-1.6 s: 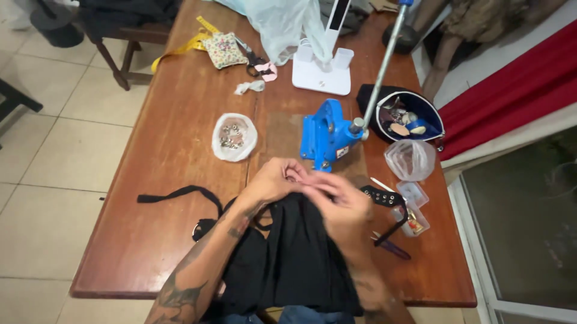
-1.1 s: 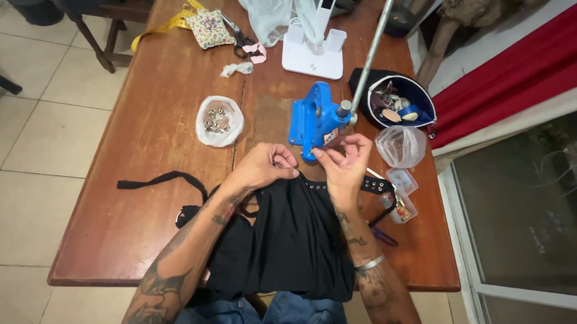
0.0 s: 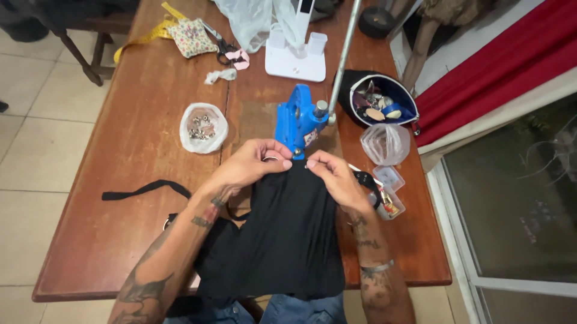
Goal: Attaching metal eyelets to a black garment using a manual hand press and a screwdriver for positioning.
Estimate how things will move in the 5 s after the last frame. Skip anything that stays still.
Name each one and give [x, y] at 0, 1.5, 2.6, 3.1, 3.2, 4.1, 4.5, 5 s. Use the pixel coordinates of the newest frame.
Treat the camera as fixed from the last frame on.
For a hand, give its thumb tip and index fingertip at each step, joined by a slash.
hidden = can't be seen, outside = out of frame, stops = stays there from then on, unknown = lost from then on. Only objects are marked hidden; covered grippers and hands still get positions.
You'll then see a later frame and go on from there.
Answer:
left hand: [291, 165]/[288, 156] [290, 154]/[278, 133] [300, 153]/[298, 141] [296, 154]/[295, 147] stops
right hand: [308, 159]/[304, 166] [301, 149]/[306, 152] [299, 151]/[301, 146] [307, 152]/[309, 145] [311, 150]/[313, 142] [340, 132]/[340, 132] [339, 131]/[341, 135] [303, 148]/[308, 146]

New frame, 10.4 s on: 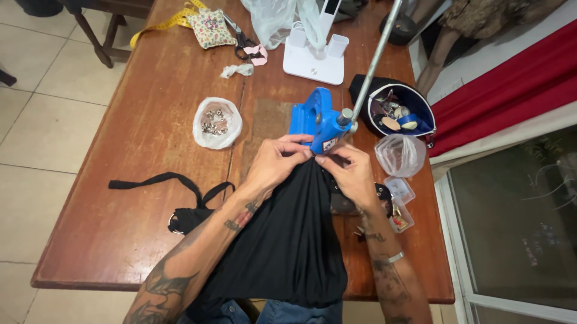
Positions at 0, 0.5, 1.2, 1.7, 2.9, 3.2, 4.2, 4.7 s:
metal lever of the blue hand press: [377, 59] [377, 59] [377, 59] [377, 59] [377, 59] [377, 59] [377, 59] [366, 109]
right hand: [313, 157]/[320, 157] [312, 158]/[321, 159] [313, 156]/[323, 155] [329, 154]/[326, 147] [312, 154]/[317, 157] [311, 154]/[313, 155] [346, 134]/[339, 135] unknown

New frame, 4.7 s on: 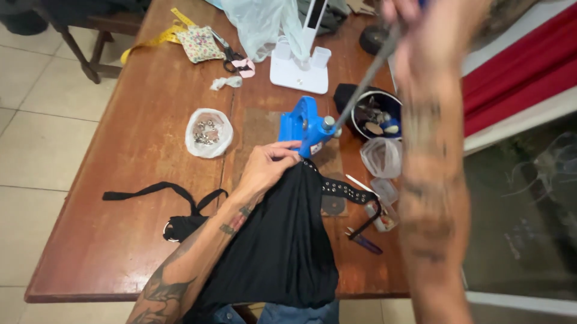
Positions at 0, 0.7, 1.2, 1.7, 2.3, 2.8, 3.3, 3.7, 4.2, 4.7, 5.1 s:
metal lever of the blue hand press: [352, 108] [337, 189] [337, 197] [360, 65] [359, 76] stops
left hand: [299, 159]/[305, 159] [298, 161]/[302, 159] [297, 160]/[303, 158] [297, 158]/[305, 152] [286, 160]/[277, 160] [281, 142]/[275, 147] [295, 163]/[288, 160] [320, 193]/[305, 173] [298, 191]/[298, 186] [287, 189]/[288, 179] [287, 192]/[287, 180]

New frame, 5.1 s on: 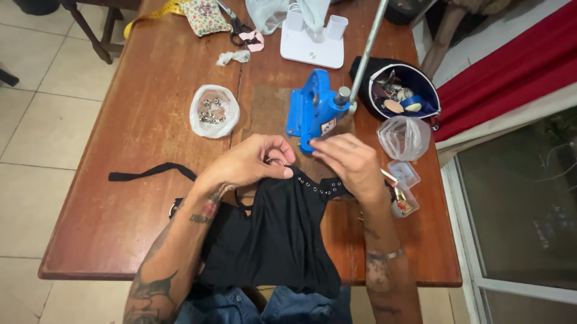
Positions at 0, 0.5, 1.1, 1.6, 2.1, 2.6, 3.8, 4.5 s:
black garment with eyelet straps: [279, 234] [279, 235] [280, 235] [288, 228] [292, 223] [291, 224] [275, 249] [265, 248]
left hand: [292, 177]/[292, 164] [293, 177]/[293, 163] [294, 177]/[295, 162] [297, 163]/[294, 145] [305, 147]/[301, 137] [306, 144]/[302, 134] [292, 190]/[293, 175] [291, 188]/[283, 179]
right hand: [314, 152]/[309, 144] [305, 144]/[317, 139] [322, 147]/[327, 143] [315, 154]/[315, 164] [313, 141]/[317, 148] [307, 138]/[308, 141] [240, 155]/[232, 143] [208, 120]/[203, 115]

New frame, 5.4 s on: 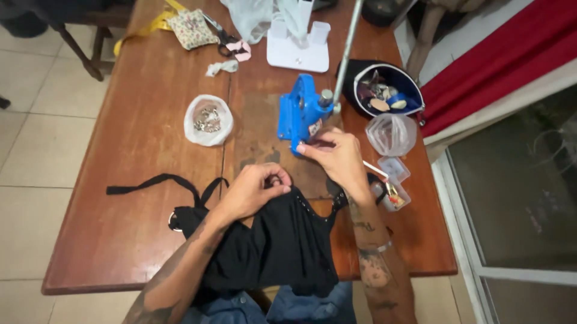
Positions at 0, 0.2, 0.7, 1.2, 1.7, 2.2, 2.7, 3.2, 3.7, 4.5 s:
black garment with eyelet straps: [278, 243] [280, 245] [285, 222] [286, 221] [283, 222] [282, 225] stops
left hand: [288, 191]/[288, 186] [292, 189]/[291, 184] [294, 144]/[291, 138] [295, 140]/[293, 135] [294, 143]/[303, 138] [301, 147]/[300, 138] stops
right hand: [298, 148]/[310, 140] [307, 171]/[306, 163] [311, 140]/[308, 146] [307, 140]/[308, 143] [308, 141]/[310, 146] [310, 141]/[313, 135] [327, 124]/[334, 118] [334, 125]/[343, 120] [343, 124]/[343, 128] [304, 140]/[310, 140]

